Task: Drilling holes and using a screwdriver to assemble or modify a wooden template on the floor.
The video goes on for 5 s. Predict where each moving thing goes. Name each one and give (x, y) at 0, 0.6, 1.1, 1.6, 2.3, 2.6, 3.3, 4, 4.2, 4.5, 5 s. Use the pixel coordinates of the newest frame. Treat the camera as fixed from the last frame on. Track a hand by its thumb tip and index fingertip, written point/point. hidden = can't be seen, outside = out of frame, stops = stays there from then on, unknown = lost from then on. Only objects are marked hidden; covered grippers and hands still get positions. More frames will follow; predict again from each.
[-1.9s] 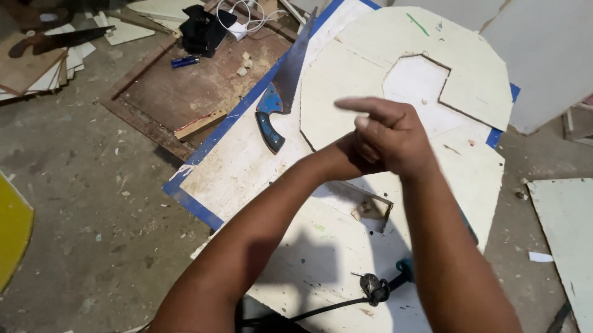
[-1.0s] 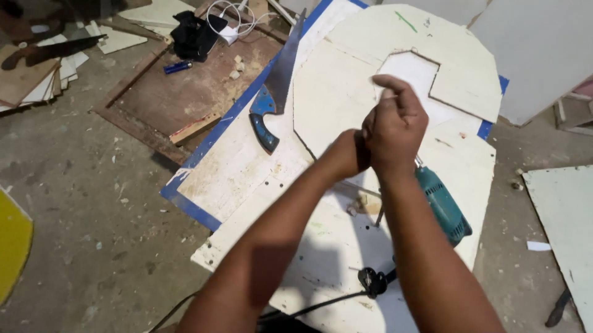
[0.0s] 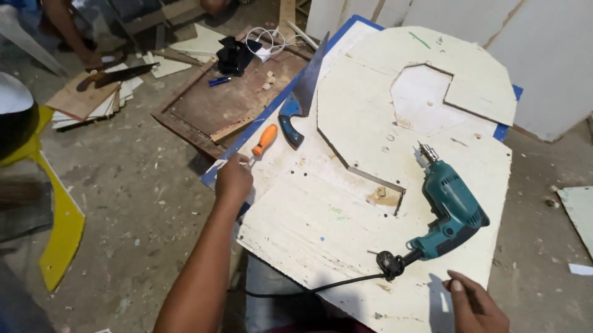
left hand: (246, 170)/(248, 163) (264, 166)/(264, 165) (309, 172)/(312, 159) (376, 181)/(381, 180) (268, 226)/(252, 196) (385, 202)/(398, 182) (392, 200)/(405, 183) (386, 195)/(401, 182) (384, 194)/(402, 182) stops
right hand: (455, 289)/(449, 278) (441, 303)/(436, 290) (424, 305)/(424, 296) (421, 304)/(420, 297) (414, 309)/(412, 301) (418, 306)/(416, 299) (413, 306)/(412, 301) (409, 294)/(407, 293) stops

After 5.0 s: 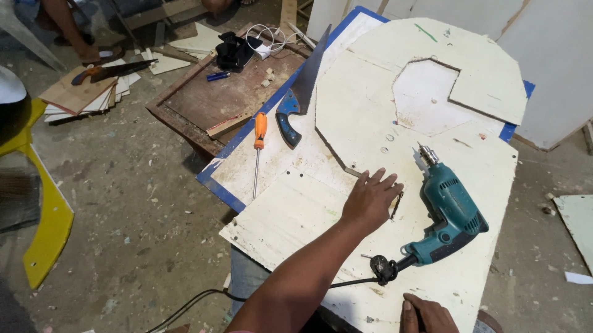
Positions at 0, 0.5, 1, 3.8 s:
short wooden strip: (230, 123) (230, 123) (230, 123) (321, 145)
left hand: (381, 200)/(399, 187) (381, 200)/(399, 187) (386, 193)/(400, 187) (326, 152)/(314, 146)
right hand: (406, 303)/(406, 302) (406, 303)/(406, 302) (406, 303)/(407, 302) (450, 331)/(456, 303)

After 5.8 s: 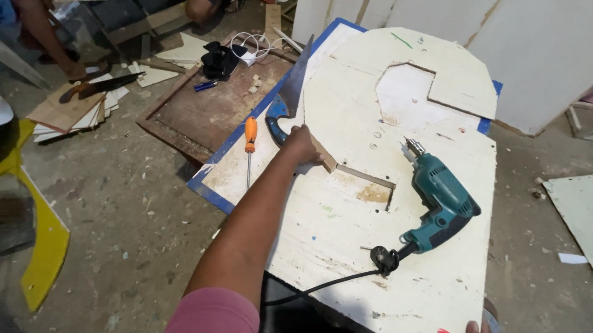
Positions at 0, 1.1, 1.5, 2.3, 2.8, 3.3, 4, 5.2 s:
left hand: (318, 157)/(303, 128) (312, 144)/(305, 136) (325, 155)/(310, 140) (324, 159)/(303, 138) (325, 160)/(303, 138) (324, 155)/(306, 136) stops

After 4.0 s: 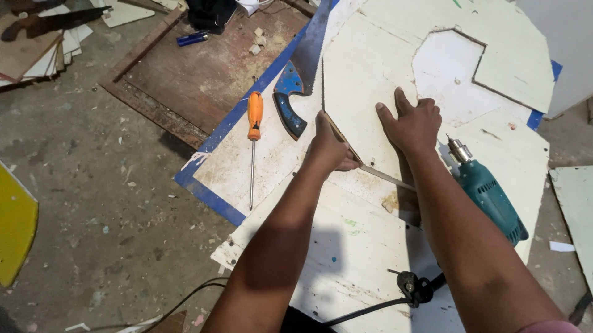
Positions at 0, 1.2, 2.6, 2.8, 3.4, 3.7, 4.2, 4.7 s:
left hand: (344, 143)/(322, 113) (339, 140)/(320, 114) (321, 109)/(318, 101) (330, 106)/(320, 107) (330, 104)/(321, 107) (334, 108)/(325, 112) (324, 103)/(316, 106) (322, 122)/(317, 109)
right hand: (378, 104)/(398, 93) (378, 106)/(399, 95) (379, 102)/(397, 90) (380, 102)/(397, 91) (380, 102)/(397, 90) (352, 128)/(365, 107) (352, 160)/(344, 133) (345, 151)/(359, 125)

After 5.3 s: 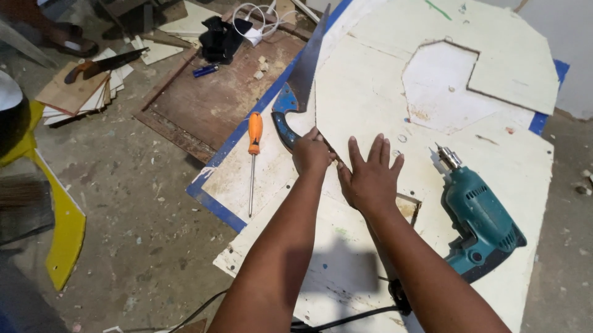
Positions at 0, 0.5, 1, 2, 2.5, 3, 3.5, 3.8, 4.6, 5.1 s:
teal electric drill: (482, 216) (482, 216) (482, 216) (482, 216) (482, 216) (495, 219) (475, 184) (451, 171) (438, 167) (422, 157)
short wooden strip: (335, 154) (333, 155) (335, 153) (342, 168) (348, 171) (348, 175) (349, 178) (347, 171) (351, 178) (350, 178)
left hand: (319, 138)/(316, 130) (313, 126)/(316, 124) (316, 127)/(319, 126) (334, 140)/(313, 133) (338, 139)/(325, 133) (345, 160)/(337, 149) (351, 168)/(338, 144) (351, 172)/(341, 144) (351, 172)/(342, 147) (344, 167)/(343, 146)
right hand: (340, 163)/(352, 141) (340, 168)/(351, 141) (338, 165)/(351, 142) (350, 160)/(354, 144) (496, 264)/(511, 267) (512, 238)/(501, 227) (485, 209)/(497, 181) (458, 194)/(468, 169) (450, 187)/(456, 165) (443, 186)/(438, 137)

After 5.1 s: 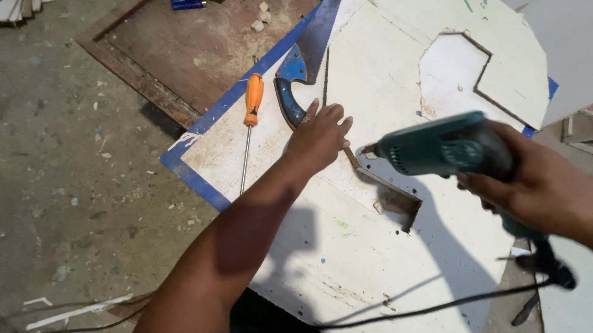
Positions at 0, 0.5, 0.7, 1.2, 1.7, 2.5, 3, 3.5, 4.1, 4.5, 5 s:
teal electric drill: (451, 151) (432, 130) (428, 133) (425, 133) (432, 135) (432, 146) (471, 192) (452, 195) (451, 188) stops
short wooden strip: (350, 155) (347, 157) (348, 155) (347, 156) (346, 155) (349, 159) (349, 145) (346, 146) (336, 127) (328, 113) (328, 113)
left hand: (346, 143)/(348, 120) (344, 143)/(345, 120) (343, 143)/(343, 120) (344, 143)/(345, 120) (342, 144)/(345, 119) (345, 141)/(339, 123) (343, 125)/(343, 111) (338, 125)/(339, 111) (334, 118)/(337, 111) (210, 51)/(219, 37) (234, 35)/(234, 38)
right hand: (467, 184)/(468, 132) (458, 161)/(447, 109) (459, 171)/(443, 111) (452, 166)/(439, 114) (457, 172)/(443, 120) (455, 182)/(453, 122) (486, 210)/(460, 202) (452, 214)/(463, 241) (331, 162)/(342, 134) stops

